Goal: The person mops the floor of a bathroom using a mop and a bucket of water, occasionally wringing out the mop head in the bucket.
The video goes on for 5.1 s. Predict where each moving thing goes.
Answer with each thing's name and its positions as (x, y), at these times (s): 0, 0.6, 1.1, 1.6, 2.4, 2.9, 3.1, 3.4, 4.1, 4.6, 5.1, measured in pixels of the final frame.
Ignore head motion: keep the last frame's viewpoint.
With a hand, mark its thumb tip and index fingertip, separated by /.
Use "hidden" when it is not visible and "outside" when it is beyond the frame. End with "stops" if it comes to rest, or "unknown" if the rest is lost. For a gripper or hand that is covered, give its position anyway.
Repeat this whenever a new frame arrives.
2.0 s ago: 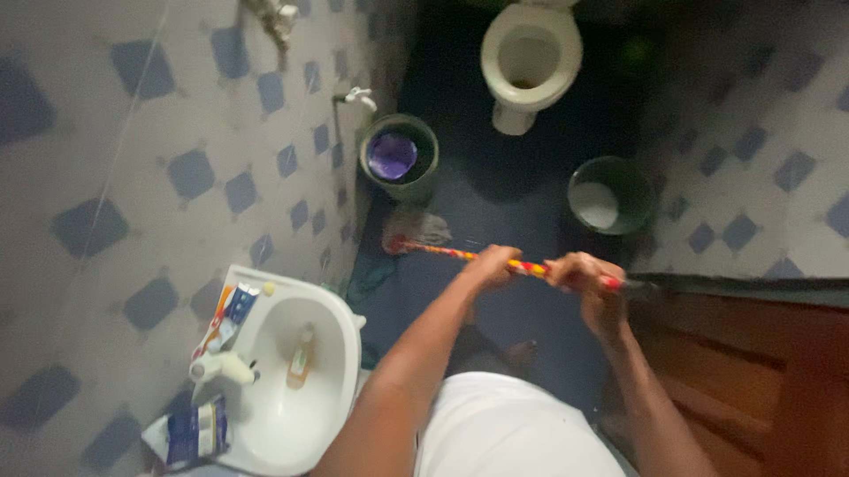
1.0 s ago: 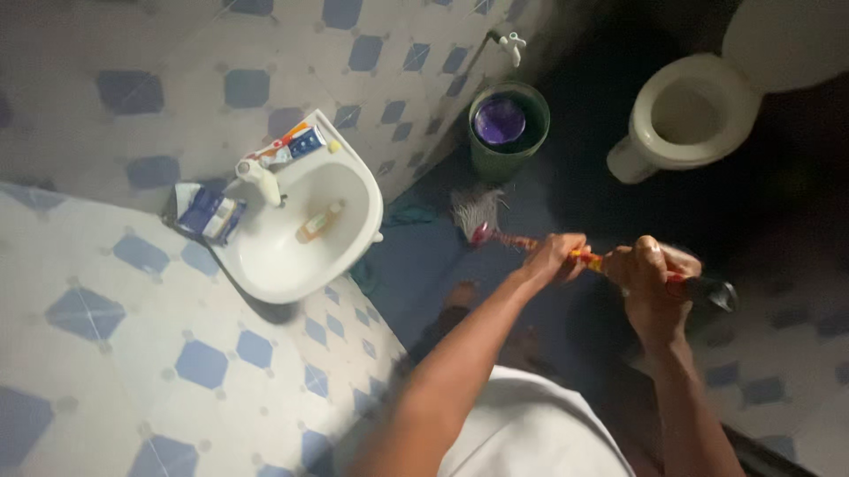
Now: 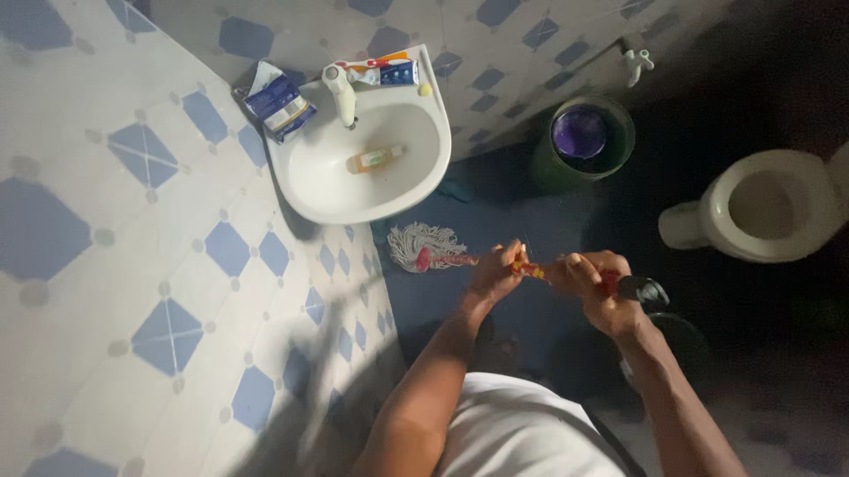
string mop with red and yellow patterned handle: (524, 268) (569, 240) (591, 247) (498, 274) (536, 254) (623, 267) (614, 263) (575, 266) (520, 290) (588, 260) (568, 245)
left hand: (525, 261)/(519, 261) (578, 221)/(568, 230) (589, 245)/(577, 248) (498, 269)/(490, 274) (546, 230)/(542, 238) (627, 269)/(619, 261) (615, 258)/(604, 257) (578, 259)/(567, 262) (513, 271)/(507, 277) (589, 236)/(578, 239) (575, 238)/(564, 244)
right hand: (571, 255)/(580, 293) (621, 267)/(622, 293) (696, 233)/(689, 263) (550, 256)/(555, 281) (595, 271)/(598, 305) (738, 318)/(707, 317) (769, 297)/(720, 297) (715, 263)/(686, 283) (607, 279)/(615, 298) (733, 294)/(725, 286) (682, 170)/(687, 194)

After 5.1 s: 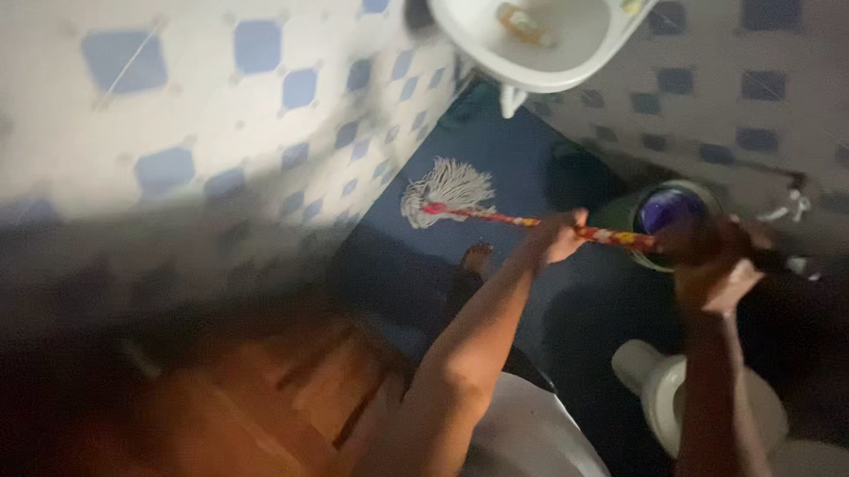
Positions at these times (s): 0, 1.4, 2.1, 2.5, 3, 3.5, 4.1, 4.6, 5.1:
string mop with red and yellow patterned handle: (588, 233) (526, 197) (512, 215) (448, 244) (515, 240) (574, 286) (548, 420) (491, 328) (464, 233)
left hand: (592, 237)/(579, 235) (525, 180)/(512, 189) (508, 215)/(498, 217) (456, 247)/(446, 248) (519, 232)/(507, 231) (570, 294)/(561, 289) (532, 413)/(536, 405) (480, 310)/(482, 310) (473, 225)/(462, 224)
right hand: (743, 240)/(722, 263) (612, 255)/(600, 255) (597, 196)/(591, 214) (511, 210)/(516, 238) (587, 248)/(580, 287) (637, 333)/(597, 361) outside (518, 442)/(486, 413) (490, 305)/(466, 285)

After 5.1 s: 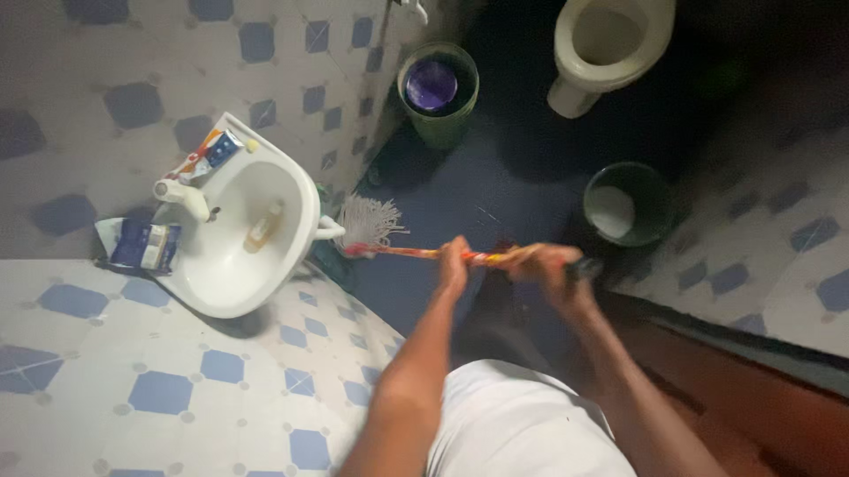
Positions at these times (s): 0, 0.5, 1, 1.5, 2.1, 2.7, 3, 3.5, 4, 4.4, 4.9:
string mop with red and yellow patterned handle: (471, 257) (571, 296) (626, 447) (560, 414) (526, 388) outside outside outside (473, 450) outside outside
left hand: (466, 242)/(464, 253) (578, 289)/(569, 293) (624, 443)/(648, 440) (534, 401)/(546, 399) (525, 370)/(527, 370) outside outside outside (463, 417)/(463, 414) outside outside
right hand: (541, 251)/(520, 267) (719, 370)/(685, 375) outside outside outside outside outside outside outside outside outside

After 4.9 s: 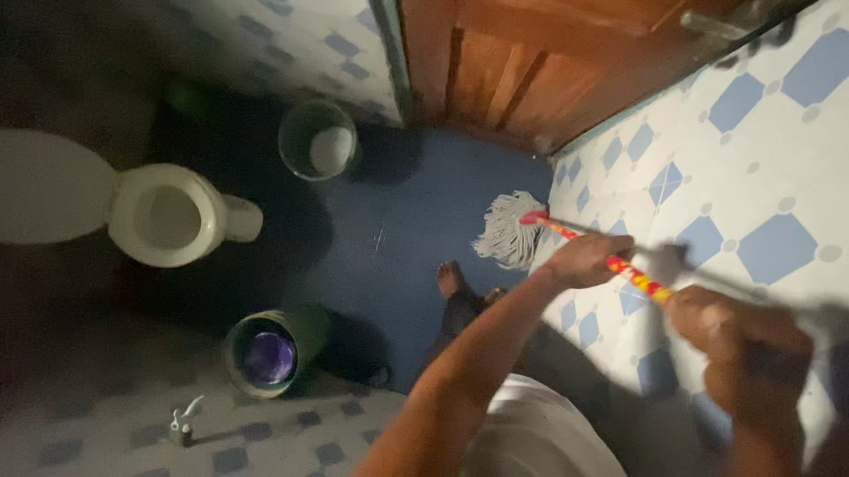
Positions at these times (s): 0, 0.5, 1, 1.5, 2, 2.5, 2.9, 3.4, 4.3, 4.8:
string mop with red and yellow patterned handle: (614, 262) (545, 214) (405, 242) (305, 288) (245, 270) (102, 189) (83, 145) (98, 192) (167, 159) (296, 225)
left hand: (626, 266)/(621, 260) (546, 212)/(542, 207) (416, 232)/(415, 230) (328, 275)/(327, 272) (266, 261)/(277, 271) (141, 176)/(156, 183) (142, 122)/(147, 129) (157, 193)/(157, 191) (189, 148)/(198, 158) (320, 226)/(317, 221)
right hand: (718, 309)/(697, 329) (643, 235)/(636, 270) (465, 236)/(483, 263) (291, 250)/(323, 262) (185, 209)/(221, 211) outside/(36, 149) outside/(26, 149) outside/(42, 136) (145, 101)/(152, 117) (291, 168)/(295, 187)

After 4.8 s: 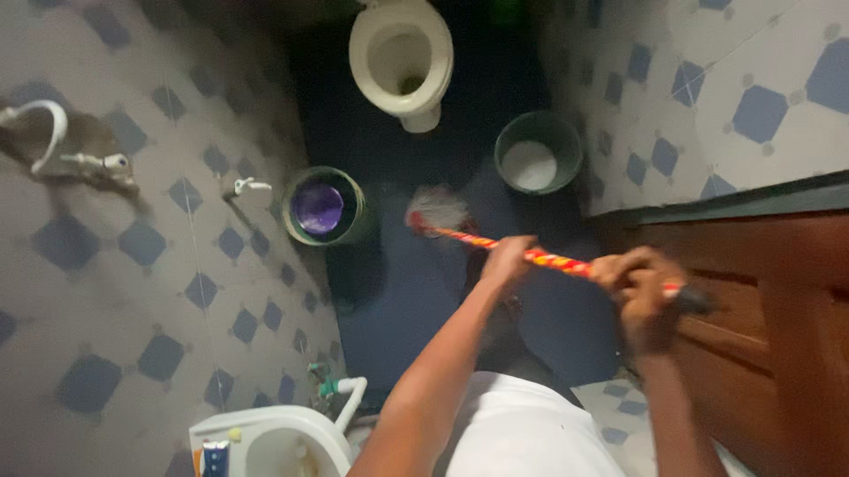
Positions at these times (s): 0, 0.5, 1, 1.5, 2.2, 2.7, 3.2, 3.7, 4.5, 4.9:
string mop with red and yellow patterned handle: (541, 257) (536, 277) (557, 319) (415, 361) (572, 400) (520, 419) (530, 436) outside (497, 466) outside
left hand: (532, 259)/(536, 253) (536, 253)/(531, 263) (561, 313)/(562, 310) (425, 360)/(423, 353) (585, 383)/(589, 381) (511, 402)/(514, 399) (533, 407)/(528, 405) (617, 459)/(620, 451) (499, 422)/(489, 427) (588, 438)/(578, 435)
right hand: (639, 269)/(621, 282) (634, 281)/(625, 309) (647, 396)/(625, 407) (493, 400)/(481, 416) outside outside outside outside outside outside

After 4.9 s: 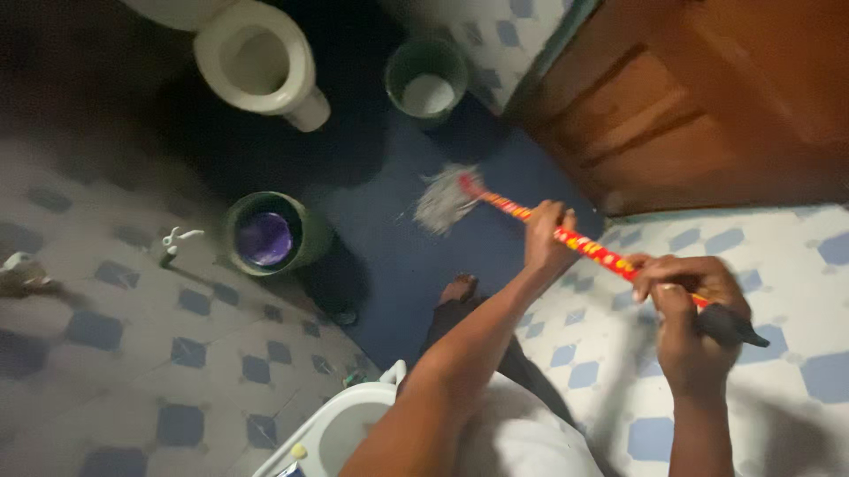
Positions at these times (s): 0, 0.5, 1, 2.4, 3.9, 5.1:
string mop with red and yellow patterned handle: (570, 238) (580, 243) (522, 289) (510, 285) (510, 289) (606, 258)
left hand: (571, 212)/(563, 218) (580, 235)/(575, 231) (520, 285)/(516, 281) (508, 284)/(504, 275) (504, 283)/(508, 270) (595, 247)/(604, 233)
right hand: (666, 279)/(651, 279) (766, 265)/(723, 301) (698, 265)/(684, 311) (679, 260)/(671, 307) (668, 273)/(655, 316) (814, 314)/(774, 366)

